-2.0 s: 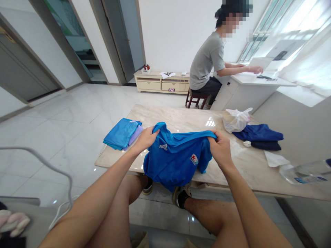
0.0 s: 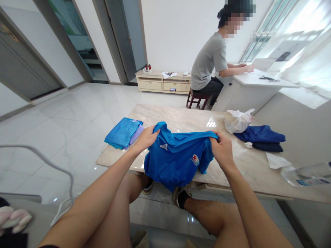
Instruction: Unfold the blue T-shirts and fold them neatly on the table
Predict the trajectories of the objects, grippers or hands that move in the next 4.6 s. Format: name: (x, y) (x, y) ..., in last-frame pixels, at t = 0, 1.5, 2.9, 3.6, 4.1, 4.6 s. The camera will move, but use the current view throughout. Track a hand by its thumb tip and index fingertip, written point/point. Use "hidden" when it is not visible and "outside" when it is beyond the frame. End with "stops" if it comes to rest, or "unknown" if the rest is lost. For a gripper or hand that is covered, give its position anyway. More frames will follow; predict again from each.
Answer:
blue T-shirt with white print: (178, 157) (161, 222) (166, 198) (167, 197) (161, 191) (157, 184)
left hand: (160, 129)/(161, 131) (129, 199)/(140, 197) (139, 178)/(142, 180) (137, 175)/(139, 181) (75, 146)/(74, 158) (62, 139)/(72, 143)
right hand: (209, 134)/(205, 133) (198, 209)/(202, 218) (190, 181)/(195, 188) (194, 180)/(198, 194) (246, 174)/(250, 179) (266, 168)/(248, 158)

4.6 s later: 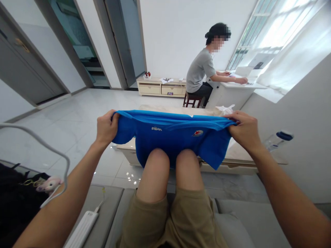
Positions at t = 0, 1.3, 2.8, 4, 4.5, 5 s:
blue T-shirt with white print: (172, 136) (176, 137) (175, 132) (177, 133) (181, 138) (180, 137)
left hand: (119, 114)/(121, 118) (166, 124)/(164, 121) (161, 140)/(160, 134) (166, 138)/(164, 133) (166, 141)/(165, 139) (168, 132)/(167, 127)
right hand: (226, 123)/(219, 121) (186, 126)/(189, 122) (188, 144)/(190, 138) (192, 143)/(194, 137) (196, 143)/(196, 141) (191, 134)/(194, 129)

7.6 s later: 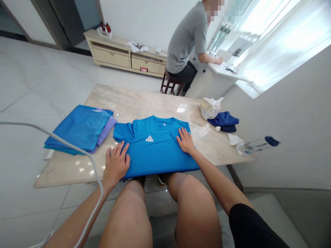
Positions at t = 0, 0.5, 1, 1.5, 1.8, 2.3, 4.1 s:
blue T-shirt with white print: (155, 147) (163, 148) (163, 148) (162, 148) (172, 148) (168, 148) (162, 151)
left hand: (129, 154)/(130, 143) (128, 154)/(129, 143) (124, 147)/(121, 138) (122, 132)/(119, 132) (149, 139)/(148, 131) (154, 141)/(156, 134) (143, 147)/(146, 139)
right hand: (177, 137)/(179, 129) (200, 140)/(203, 136) stops

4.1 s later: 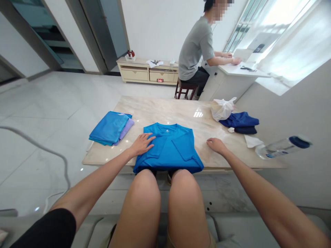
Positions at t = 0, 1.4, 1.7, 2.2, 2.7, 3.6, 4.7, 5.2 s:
blue T-shirt with white print: (169, 148) (171, 117) (168, 131) stops
left hand: (152, 143)/(155, 137) (153, 84)/(150, 86) (146, 126)/(148, 125) (140, 138)/(145, 138) (160, 170)/(159, 173) (151, 173)/(151, 179) (149, 175)/(151, 178) (148, 176)/(150, 179)

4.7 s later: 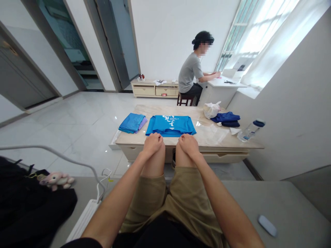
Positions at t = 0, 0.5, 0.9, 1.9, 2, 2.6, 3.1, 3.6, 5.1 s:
blue T-shirt with white print: (171, 125) (171, 125) (171, 125) (171, 125) (171, 125) (171, 125) (171, 125) (171, 125) (178, 135)
left hand: (161, 137)/(161, 141) (160, 137)/(161, 141) (160, 137)/(160, 141) (160, 137)/(160, 141) (160, 137)/(160, 141) (159, 137)/(160, 141) (158, 138)/(160, 142) (153, 137)/(157, 141) (197, 137)/(195, 137)
right hand: (182, 137)/(181, 139) (182, 137)/(181, 138) (184, 137)/(183, 138) (185, 137)/(183, 138) (185, 137)/(183, 138) (185, 137)/(183, 138) (182, 138)/(183, 141) (177, 129)/(180, 133) (196, 126)/(197, 129)

